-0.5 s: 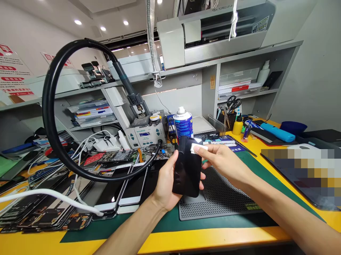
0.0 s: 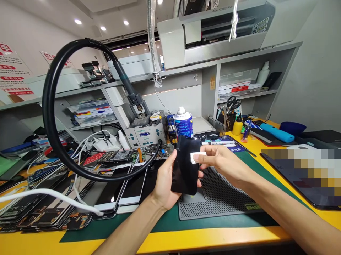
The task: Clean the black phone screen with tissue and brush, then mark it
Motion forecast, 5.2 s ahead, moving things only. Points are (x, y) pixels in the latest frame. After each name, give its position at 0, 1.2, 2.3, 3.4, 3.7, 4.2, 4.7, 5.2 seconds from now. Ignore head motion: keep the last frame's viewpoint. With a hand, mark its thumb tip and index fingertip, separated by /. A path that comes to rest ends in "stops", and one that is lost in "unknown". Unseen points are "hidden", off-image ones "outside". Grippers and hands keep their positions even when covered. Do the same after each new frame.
black phone screen with silver back: (186, 166) (187, 167) (181, 163) (181, 161) (181, 160) (183, 160) (184, 167) (185, 166)
folded white tissue: (196, 157) (194, 145) (189, 178) (177, 176) (187, 179) (183, 179) (185, 169) (188, 175)
left hand: (177, 151)/(199, 158) (177, 151)/(202, 160) (172, 149)/(188, 149) (173, 149)/(188, 147) (172, 148)/(189, 146) (176, 148)/(198, 153) (176, 147)/(197, 152) (177, 149)/(200, 154)
right hand: (193, 157)/(200, 163) (196, 144)/(196, 162) (187, 180)/(189, 172) (176, 178)/(179, 170) (184, 182)/(187, 172) (181, 183)/(183, 170) (182, 168)/(187, 168) (184, 175)/(186, 171)

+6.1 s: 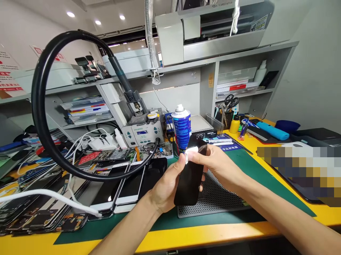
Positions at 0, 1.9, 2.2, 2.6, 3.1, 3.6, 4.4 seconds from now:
black phone screen with silver back: (190, 172) (197, 168) (195, 170) (193, 181) (186, 183) (189, 186) (191, 187)
folded white tissue: (191, 152) (211, 146) (211, 145) (211, 143) (211, 142) (212, 145) (206, 146)
left hand: (182, 153)/(204, 165) (198, 159)/(188, 150) (177, 150)/(191, 161) (180, 166)/(209, 165) (174, 173)/(205, 177) (174, 176)/(207, 186) (181, 177)/(209, 185)
right hand: (186, 153)/(193, 164) (206, 151)/(208, 156) (207, 151)/(208, 156) (203, 155)/(211, 164) (211, 140)/(206, 140) (210, 145)/(206, 143) (202, 148)/(197, 139)

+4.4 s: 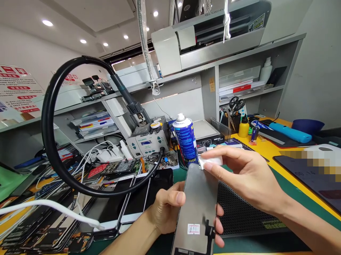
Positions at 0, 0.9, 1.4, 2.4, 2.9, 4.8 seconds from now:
black phone screen with silver back: (197, 211) (196, 209) (195, 208) (171, 186) (151, 166) (156, 172)
folded white tissue: (210, 161) (211, 159) (208, 160) (223, 152) (225, 170) (225, 170)
left hand: (184, 198)/(218, 208) (184, 193)/(217, 197) (183, 191)/(217, 198) (156, 173)/(185, 161) (140, 155)/(159, 146) (149, 157)/(168, 154)
right hand: (204, 164)/(200, 152) (205, 162)/(203, 154) (202, 162)/(201, 155) (218, 152)/(215, 155) (215, 152)/(217, 152) unknown

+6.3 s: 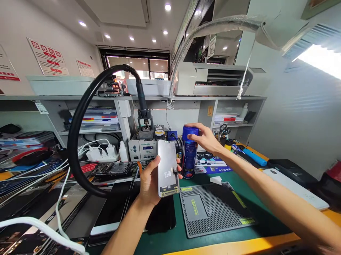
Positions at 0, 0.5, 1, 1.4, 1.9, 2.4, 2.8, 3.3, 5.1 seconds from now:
black phone screen with silver back: (168, 168) (169, 169) (169, 168) (166, 167) (168, 168) (166, 167) (168, 168) (170, 171) (153, 159)
blue spray can: (189, 156) (189, 156) (189, 156) (189, 156) (189, 156) (189, 156) (206, 155) (262, 140) (266, 142)
blue spray can cap: (191, 134) (191, 134) (190, 134) (193, 134) (193, 133) (194, 134) (227, 125) (297, 116) (272, 126)
left hand: (161, 156)/(175, 152) (161, 157)/(176, 156) (161, 156)/(176, 157) (160, 156)/(170, 149) (161, 157)/(172, 151) (161, 157)/(170, 150) (163, 158)/(171, 150) (165, 158)/(172, 149) (142, 150)/(158, 143)
right hand: (189, 135)/(184, 126) (186, 133)/(184, 128) (185, 134)/(184, 129) (186, 138)/(191, 126) (187, 138)/(189, 136) (184, 146)/(188, 140) (211, 133)/(213, 133) (271, 118)/(277, 120) (260, 126)/(259, 126)

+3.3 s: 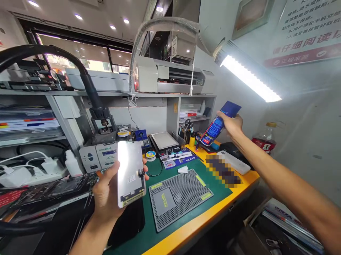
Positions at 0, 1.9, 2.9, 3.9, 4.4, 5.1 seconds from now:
black phone screen with silver back: (131, 173) (110, 165) (103, 165) (144, 164) (143, 164) (155, 170)
blue spray can cap: (231, 109) (215, 117) stops
small silver blade: hidden hidden hidden (161, 150) (153, 166) (158, 159)
left hand: (123, 161)/(134, 150) (92, 157)/(116, 146) (84, 157)/(110, 146) (151, 170)/(133, 155) (147, 170)/(132, 156) (138, 166)/(156, 165)
right hand: (218, 112)/(222, 113) (210, 118)/(211, 119) (137, 137)/(138, 136) (163, 150)/(160, 149) (152, 164)/(152, 168) (163, 158)/(166, 160)

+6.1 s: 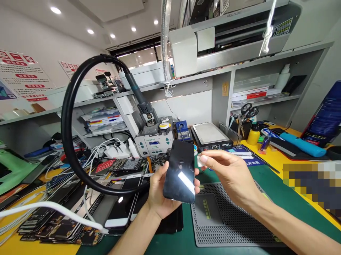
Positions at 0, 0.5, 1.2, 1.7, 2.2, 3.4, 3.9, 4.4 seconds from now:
black phone screen with silver back: (180, 171) (180, 171) (179, 168) (186, 177) (189, 178) (195, 188) (200, 190) (195, 189)
small silver blade: (200, 161) (193, 163) (191, 170) (204, 148) (187, 172) (191, 172) (200, 153) (209, 145)
left hand: (170, 161)/(193, 164) (169, 161)/(190, 164) (169, 159)/(183, 160) (176, 164)/(199, 168) (178, 163)/(196, 173) (188, 175)/(204, 178) (192, 178)/(210, 187) (185, 172)/(213, 187)
right hand: (200, 159)/(199, 158) (199, 169)/(195, 164) (200, 172)/(193, 173) (207, 150)/(205, 148) (195, 178)/(190, 172) (199, 181)/(189, 178) (209, 159)/(203, 157) (212, 146)/(210, 143)

